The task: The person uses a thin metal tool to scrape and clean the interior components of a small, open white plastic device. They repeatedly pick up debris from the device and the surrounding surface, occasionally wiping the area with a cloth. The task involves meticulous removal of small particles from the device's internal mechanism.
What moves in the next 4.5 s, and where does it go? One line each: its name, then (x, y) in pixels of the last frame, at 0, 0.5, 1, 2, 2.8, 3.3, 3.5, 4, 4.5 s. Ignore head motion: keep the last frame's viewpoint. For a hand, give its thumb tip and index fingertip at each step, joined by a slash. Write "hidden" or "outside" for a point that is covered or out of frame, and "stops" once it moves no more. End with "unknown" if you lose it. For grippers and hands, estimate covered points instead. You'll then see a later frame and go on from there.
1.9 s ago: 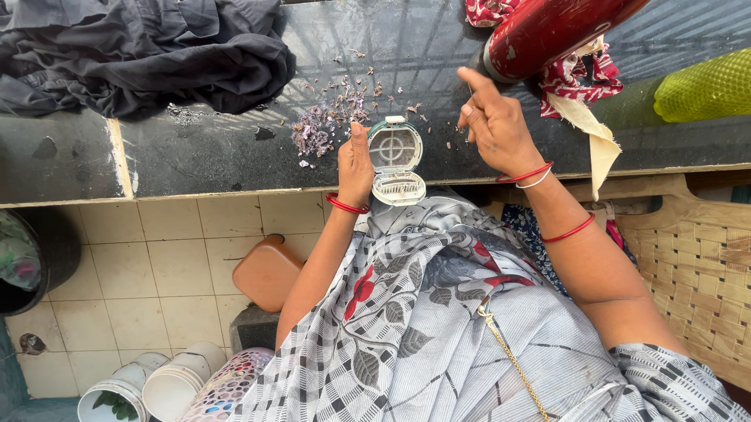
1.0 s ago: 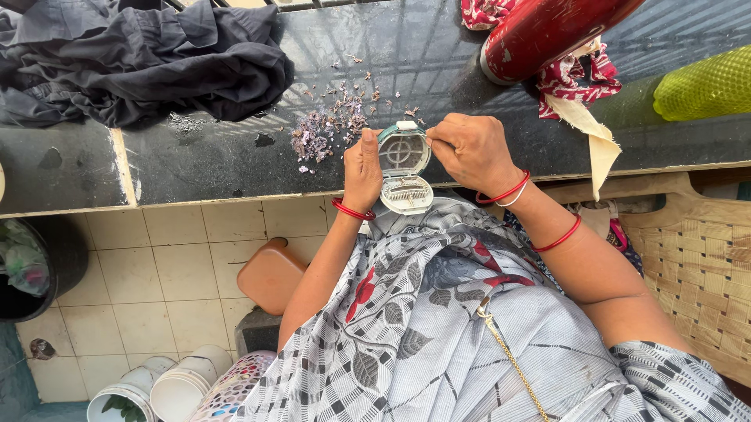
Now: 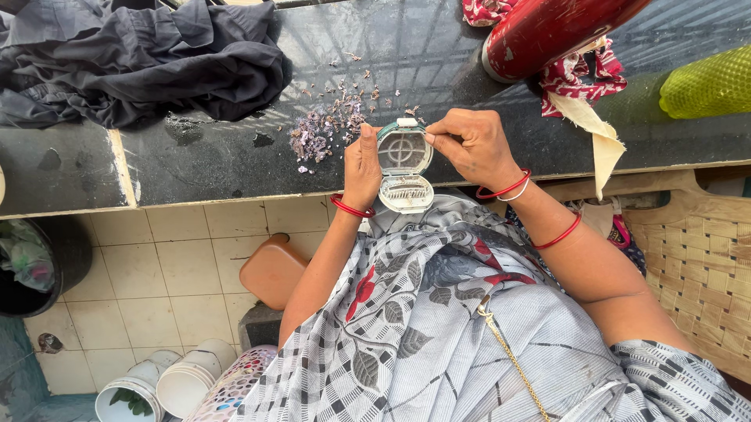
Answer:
round white and teal hinged lint filter: (405, 165) (407, 166) (407, 166) (381, 162) (387, 165) (383, 158) (379, 158) (376, 151) (381, 151)
thin metal tool: (420, 131) (420, 132) (420, 132) (436, 119) (445, 121) (449, 111) (456, 107) (470, 103) (452, 113)
left hand: (366, 129)/(393, 135) (370, 130)/(397, 134) (369, 130)/(398, 135) (336, 131)/(373, 138) (339, 138)/(371, 130) (341, 130)/(366, 124) (330, 129)/(361, 125) stops
right hand: (430, 137)/(431, 133) (429, 137)/(430, 136) (429, 139)/(430, 135) (449, 130)/(441, 121) (452, 126)/(458, 124) (463, 116)/(464, 114) (465, 113)/(470, 113) (481, 110)/(483, 111) (470, 121)/(468, 119)

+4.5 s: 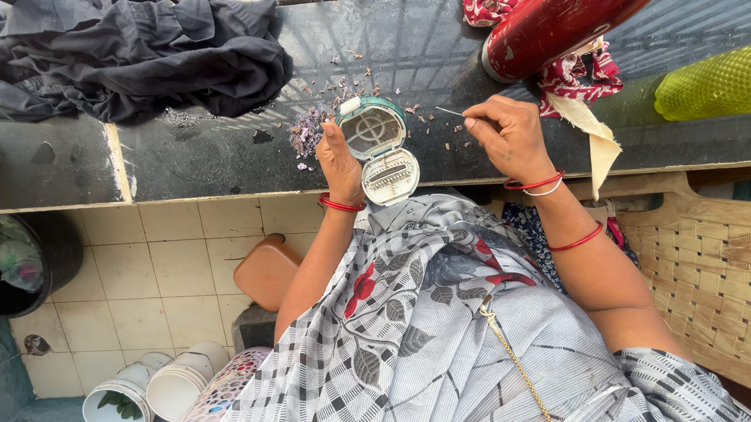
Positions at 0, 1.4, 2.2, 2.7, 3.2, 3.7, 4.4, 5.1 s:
round white and teal hinged lint filter: (380, 150) (394, 130) (433, 128) (428, 141) (399, 134) (402, 132) (421, 132) (405, 128)
thin metal tool: (452, 113) (457, 107) (459, 88) (459, 88) (459, 88) (460, 88) (455, 103) (451, 119)
left hand: (326, 127)/(358, 124) (347, 120)/(363, 95) (417, 137)/(400, 74) (434, 132)/(429, 103) (376, 107)/(387, 107) (361, 109)/(387, 112) (367, 105)/(416, 106) (402, 127)/(400, 104)
right hand: (469, 122)/(467, 119) (467, 128)/(456, 123) (468, 110)/(456, 110) (444, 81)/(442, 83) (474, 119)/(469, 116) (471, 104)/(469, 106) (465, 122)/(460, 119) (469, 128)/(470, 130)

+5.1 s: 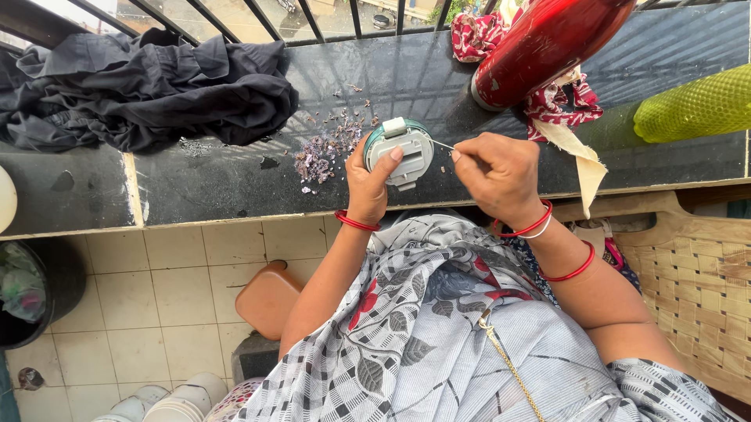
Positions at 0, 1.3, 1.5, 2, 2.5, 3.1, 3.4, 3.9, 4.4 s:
left hand: (398, 153)/(395, 132) (404, 154)/(390, 132) (403, 154)/(393, 132) (403, 157)/(398, 139) (403, 157)/(400, 139) (401, 160)/(398, 145) (399, 160)/(398, 145) (401, 160)/(394, 148) (400, 161)/(393, 150)
right hand: (458, 153)/(459, 154) (442, 143)/(444, 146) (444, 140)/(444, 143) (441, 141)/(440, 147) (445, 146)/(442, 148) (445, 151)/(443, 153) (443, 152)/(439, 153) (441, 151)/(436, 155) (437, 152)/(433, 156)

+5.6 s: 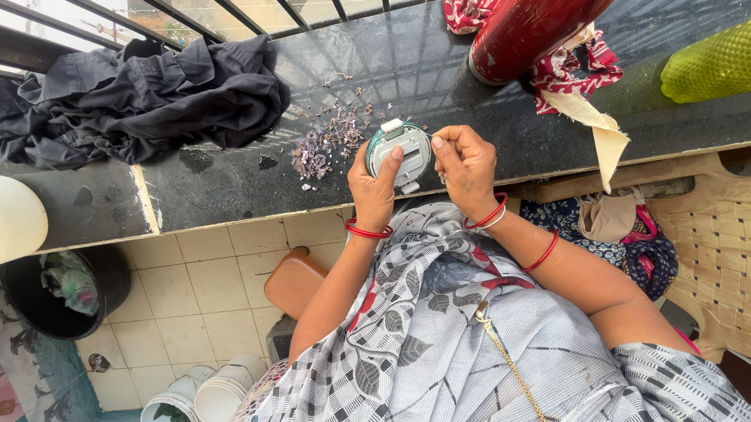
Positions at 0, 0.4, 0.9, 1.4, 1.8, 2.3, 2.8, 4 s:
round white and teal hinged lint filter: (399, 154) (400, 156) (397, 160) (395, 167) (388, 166) stops
thin metal tool: (427, 134) (425, 131) (426, 113) (415, 110) (414, 110) (432, 91) (436, 98) (407, 146)
left hand: (397, 151)/(390, 139) (393, 152)/(389, 136) (391, 153)/(389, 143) (394, 160)/(390, 150) (386, 160)/(384, 149) (376, 163)/(375, 152) stops
right hand: (435, 140)/(433, 143) (437, 138)/(433, 141) (440, 128)/(431, 123) (413, 140)/(415, 137) (415, 137)/(419, 137) (426, 123)/(432, 124) (447, 121)/(441, 95) (420, 152)/(421, 158)

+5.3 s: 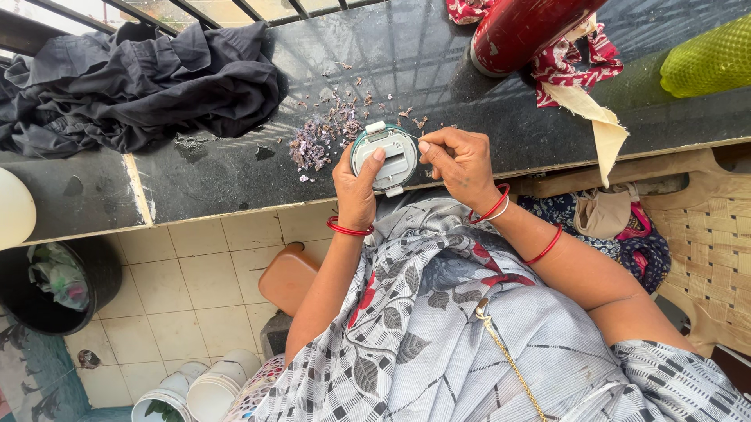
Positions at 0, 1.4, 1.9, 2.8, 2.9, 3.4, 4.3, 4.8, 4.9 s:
thin metal tool: (411, 136) (416, 141) (412, 139) (415, 138) (414, 137) (417, 127) (419, 123) (423, 118) (428, 116)
left hand: (378, 154)/(376, 138) (379, 155)/(377, 142) (383, 155)/(380, 143) (383, 151)/(380, 139) (381, 151)/(377, 139) (383, 153)/(381, 142) (396, 159)/(386, 144) stops
right hand: (424, 144)/(420, 147) (433, 148)/(434, 149) (425, 145)/(426, 146) (427, 145)/(425, 149) (429, 144)/(426, 148) (429, 139)/(424, 127) (411, 150)/(411, 143) (417, 148)/(420, 148) (424, 146)/(424, 146)

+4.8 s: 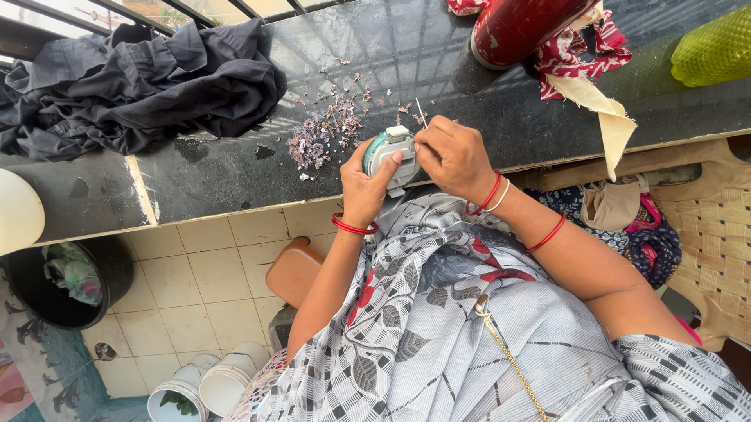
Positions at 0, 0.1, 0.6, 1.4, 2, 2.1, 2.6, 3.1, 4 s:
round white and teal hinged lint filter: (392, 159) (391, 158) (377, 156) (374, 143) (386, 146) (387, 146) (391, 145) (393, 141) (364, 97)
thin metal tool: (421, 113) (426, 111) (459, 81) (455, 85) hidden hidden hidden hidden (478, 106)
left hand: (399, 155)/(389, 139) (394, 154)/(388, 140) (335, 142)/(366, 137) (318, 140)/(361, 123) (333, 135)/(378, 128) (336, 135)/(381, 131) (349, 133)/(392, 116) (353, 127)/(385, 109) (320, 105)/(326, 78)
right hand: (416, 144)/(419, 143) (423, 142)/(423, 142) (448, 113)/(448, 113) (440, 119)/(442, 118) (406, 173)/(389, 165) (406, 174)/(391, 167) (399, 173)/(389, 162) (431, 132)/(425, 129) (482, 115)/(484, 102)

